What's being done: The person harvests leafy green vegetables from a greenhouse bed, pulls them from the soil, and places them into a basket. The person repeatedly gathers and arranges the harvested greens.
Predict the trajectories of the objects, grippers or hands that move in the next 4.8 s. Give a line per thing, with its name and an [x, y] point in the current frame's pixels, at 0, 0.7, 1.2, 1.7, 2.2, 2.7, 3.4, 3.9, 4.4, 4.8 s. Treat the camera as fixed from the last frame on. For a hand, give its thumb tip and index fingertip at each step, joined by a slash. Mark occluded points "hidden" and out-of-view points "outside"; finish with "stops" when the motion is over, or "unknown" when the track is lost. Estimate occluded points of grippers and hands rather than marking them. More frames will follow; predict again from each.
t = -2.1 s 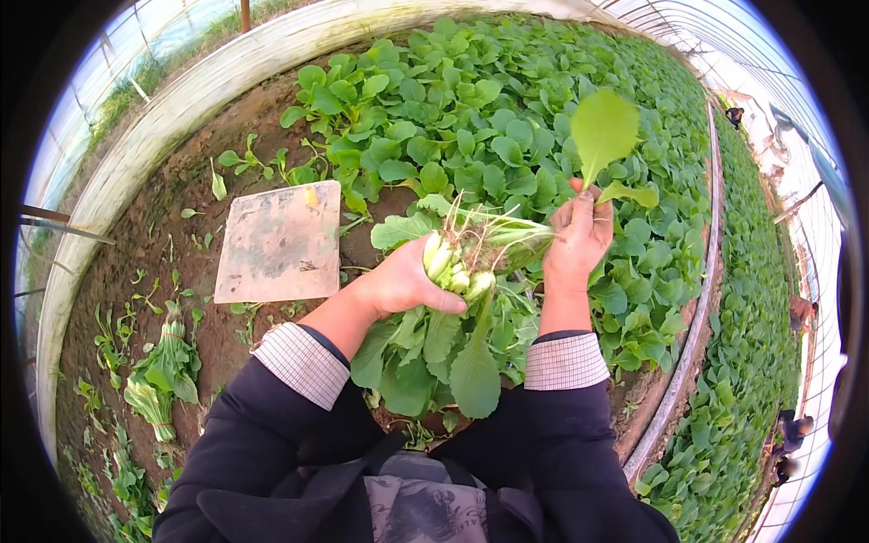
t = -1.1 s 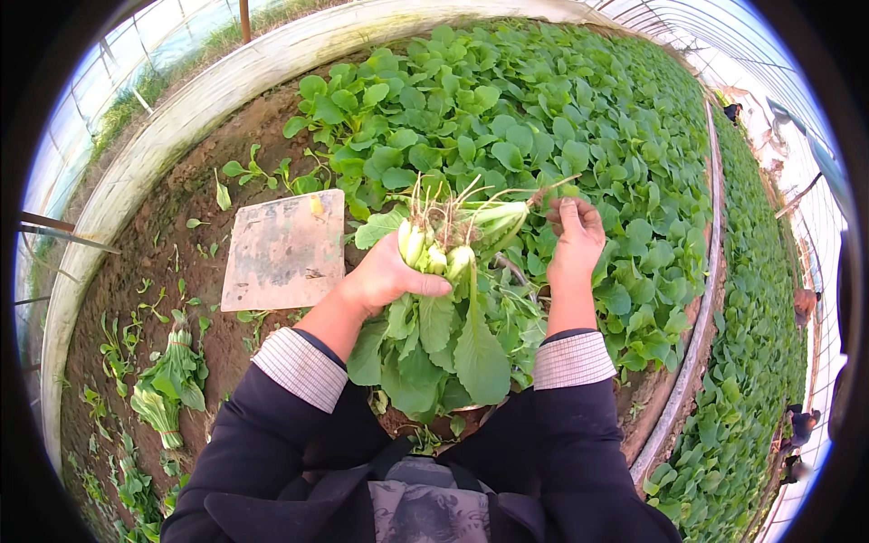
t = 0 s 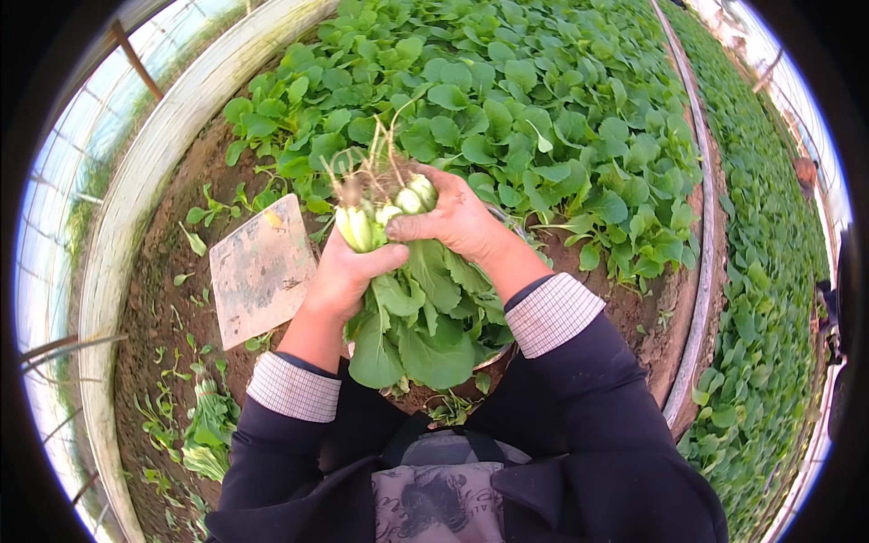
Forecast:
large bunch of leafy greens with roots: [401, 258] [429, 274] [418, 266] [446, 257] [454, 245] [449, 217] [433, 259] [410, 276] [429, 272] [426, 265]
small white tub of red ties: hidden hidden [599, 395] [611, 334] [595, 306] [595, 306] [595, 306] [595, 306] hidden hidden
single leafy green plant with root: hidden hidden hidden hidden hidden hidden [595, 223] [520, 173] [482, 181] [477, 183]
left hand: [407, 250]/[391, 199] [419, 249]/[420, 205] [390, 251]/[389, 212] [422, 256]/[416, 209] [443, 261]/[441, 205] [446, 235]/[444, 188] [429, 272]/[431, 198] [415, 288]/[424, 216] [430, 272]/[447, 219] [430, 269]/[437, 213]
right hand: [387, 227]/[384, 171] [519, 168]/[496, 143] [582, 439]/[579, 443] [581, 368]/[577, 366] [578, 283]/[582, 284] [558, 229]/[560, 227] [581, 204]/[590, 194] [527, 161]/[527, 135] [526, 101]/[524, 138] [569, 115]/[582, 128]

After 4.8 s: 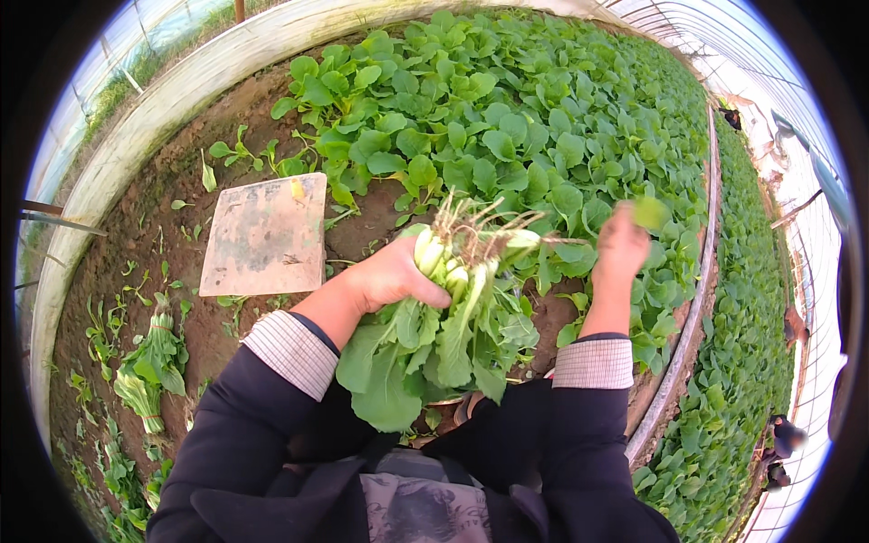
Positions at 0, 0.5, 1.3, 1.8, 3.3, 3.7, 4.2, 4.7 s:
large bunch of leafy greens with roots: [441, 299] [430, 299] [437, 288] [429, 276] [437, 297] [430, 284] [428, 254] [214, 203]
single leafy green plant with root: [513, 244] [528, 218] [482, 271] [492, 262] hidden hidden hidden hidden
left hand: [444, 304]/[466, 256] [445, 295]/[462, 240] [453, 281]/[454, 209] [430, 258]/[432, 194] [450, 302]/[462, 204] [435, 289]/[413, 190] [444, 289]/[383, 199] [235, 221]/[225, 155]
right hand: [607, 212]/[612, 227] [524, 204]/[527, 194] [453, 262]/[458, 227] [472, 227]/[486, 207] [452, 269]/[460, 209] [432, 265]/[446, 209] [425, 212]/[440, 179] [301, 151]/[266, 156]

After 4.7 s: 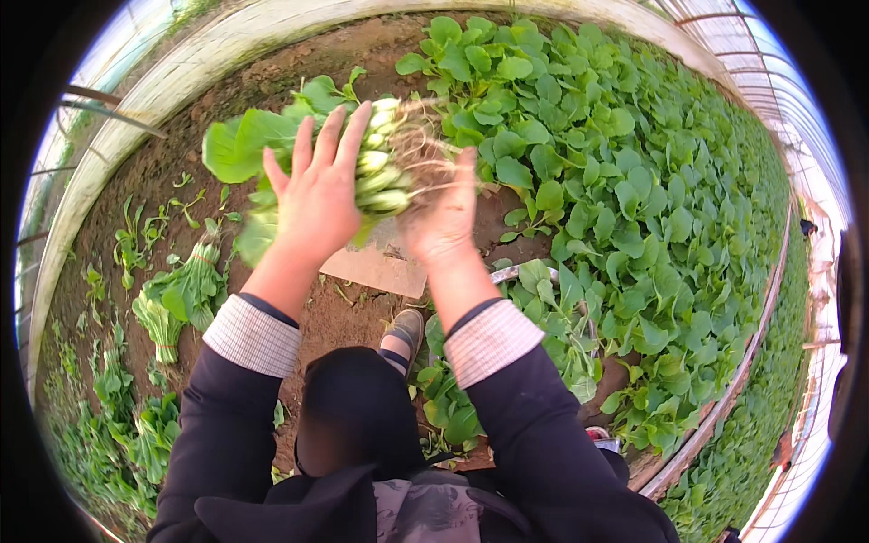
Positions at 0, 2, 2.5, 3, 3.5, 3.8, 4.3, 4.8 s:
large bunch of leafy greens with roots: [333, 166] [419, 190] [413, 187] [411, 189] [410, 188] [411, 187] [431, 184] [467, 247]
small bunch of leafy greens with roots: hidden hidden hidden hidden hidden hidden [637, 354] [662, 395]
left hand: [352, 195]/[368, 110] [443, 221]/[445, 172] [433, 220]/[438, 171] [440, 222]/[438, 172] [441, 223]/[440, 172] [437, 224]/[439, 172] [450, 221]/[450, 168] [586, 387]/[638, 307]
right hand: [471, 147]/[419, 131] [507, 346]/[528, 323] [538, 249]/[538, 252] [587, 320]/[588, 317] [589, 326]/[592, 323] [586, 335]/[590, 333] [651, 348]/[662, 339] [702, 392]/[718, 373]

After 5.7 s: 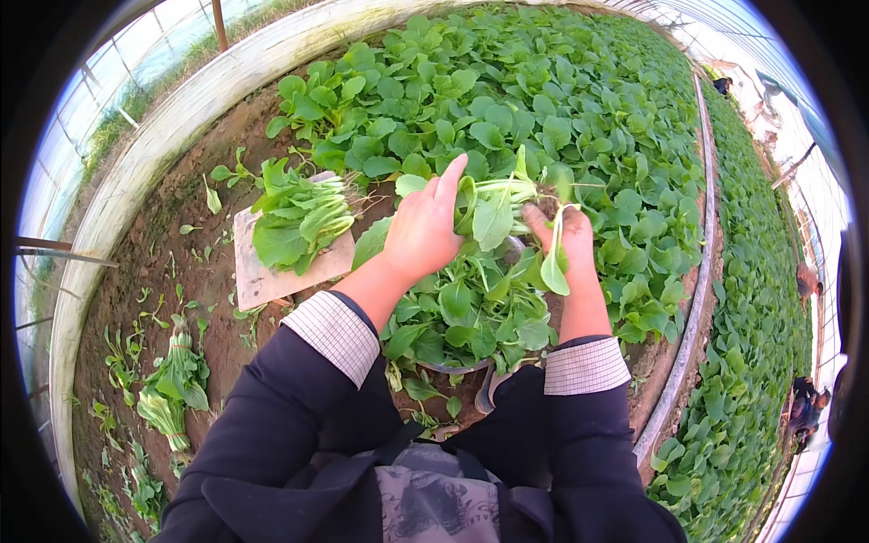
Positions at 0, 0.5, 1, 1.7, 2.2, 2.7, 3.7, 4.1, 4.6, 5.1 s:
small bunch of leafy greens with roots: [475, 206] [465, 177] [461, 195] [454, 199] [469, 209] [474, 222] [463, 212] [463, 214] [456, 202] [461, 208]
left hand: [458, 233]/[460, 158] [421, 204]/[426, 133] [438, 213]/[453, 143] [438, 214]/[439, 136] [441, 219]/[447, 140] [450, 243]/[463, 194] [447, 226]/[461, 165] [443, 227]/[457, 155] [441, 216]/[458, 171] [444, 216]/[462, 180]
right hand: [516, 209]/[528, 199] [551, 229]/[564, 221] [550, 187]/[547, 186] [527, 202]/[532, 200] [521, 213]/[516, 209] [574, 193]/[573, 190] [517, 219]/[522, 220] [514, 210]/[522, 211] [511, 217]/[512, 222] [512, 218]/[515, 222]

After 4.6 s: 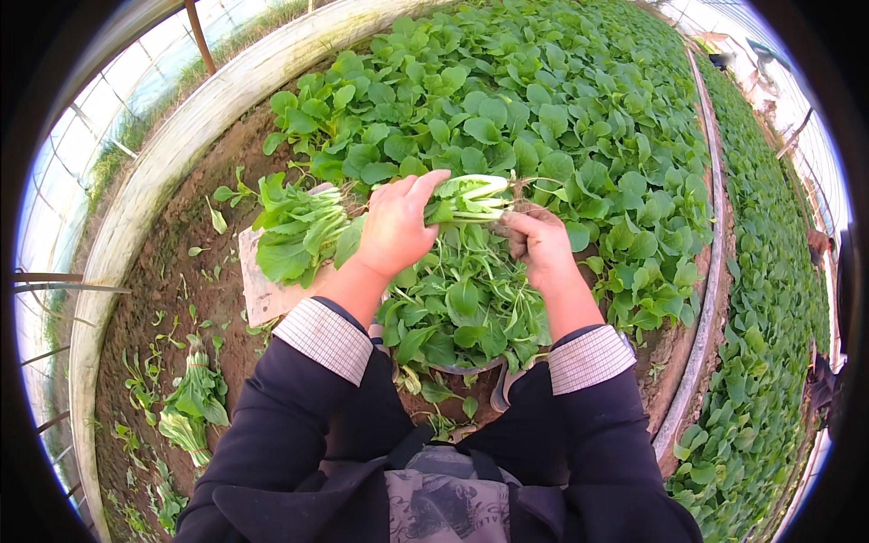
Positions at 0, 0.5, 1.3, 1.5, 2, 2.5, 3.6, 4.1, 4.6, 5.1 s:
small bunch of leafy greens with roots: [448, 204] [453, 209] [464, 234] [464, 258] [469, 267] [452, 296] [449, 208] [440, 236] [455, 227] [450, 195]
round basket of loose leaves: [462, 299] [462, 299] [462, 299] [462, 299] [462, 299] [462, 299] [464, 319] [469, 284] stops
left hand: [434, 218]/[445, 172] [436, 219]/[450, 180] [474, 243]/[468, 173] [480, 231]/[471, 197] [477, 243]/[462, 229] [500, 283]/[512, 244] [457, 192]/[451, 171] [458, 204]/[447, 190] [460, 191]/[459, 183] [458, 189]/[442, 171]
right hand: [506, 213]/[508, 218] [508, 214]/[512, 218] [503, 201]/[507, 182] [494, 224]/[495, 210] [495, 229]/[500, 212] [487, 252]/[483, 222] [477, 428]/[486, 433] [467, 384]/[477, 377] [445, 251]/[441, 203] [496, 222]/[492, 225]

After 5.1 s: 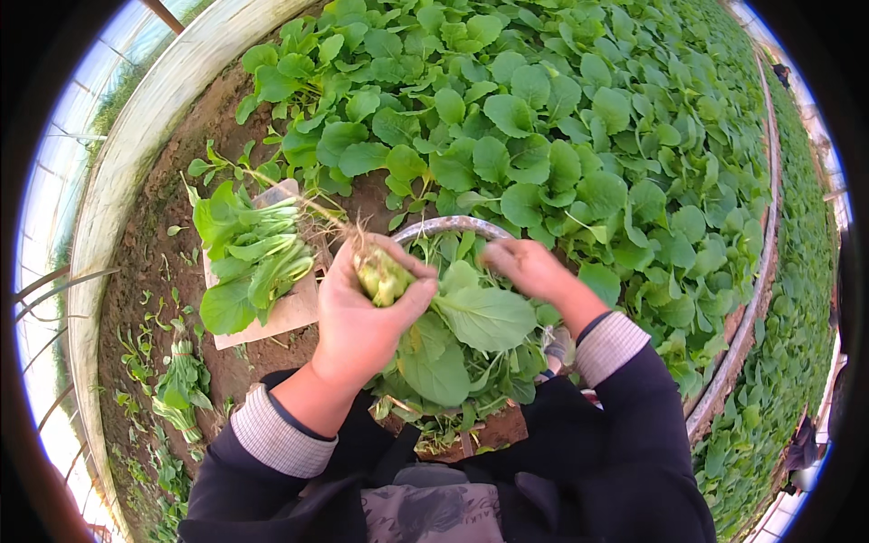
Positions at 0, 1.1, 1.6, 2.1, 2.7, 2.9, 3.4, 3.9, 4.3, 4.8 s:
small bunch of leafy greens with roots: [414, 301] [433, 334] [476, 366] [449, 366] [430, 378] [434, 357] [428, 353] [448, 348] [449, 315] [455, 297]
single leafy green plant with root: hidden [595, 232] [577, 281] [526, 315] [519, 328] [501, 359] [452, 349] [489, 343] hidden hidden
left hand: [431, 287]/[409, 253] [447, 327]/[435, 282] [498, 358]/[507, 314] [479, 370]/[486, 326] [466, 365]/[465, 311] [471, 339]/[462, 271] [428, 307]/[416, 255] [480, 354]/[482, 302] [470, 324]/[463, 285] [476, 312]/[468, 270]
right hand: [502, 278]/[498, 272] [589, 247]/[591, 226] [601, 252]/[612, 241] [575, 209]/[582, 211] [508, 263]/[494, 218] [467, 283]/[456, 254] [416, 367]/[426, 281] [518, 286]/[502, 280] [525, 254]/[524, 252] [526, 216]/[530, 211]

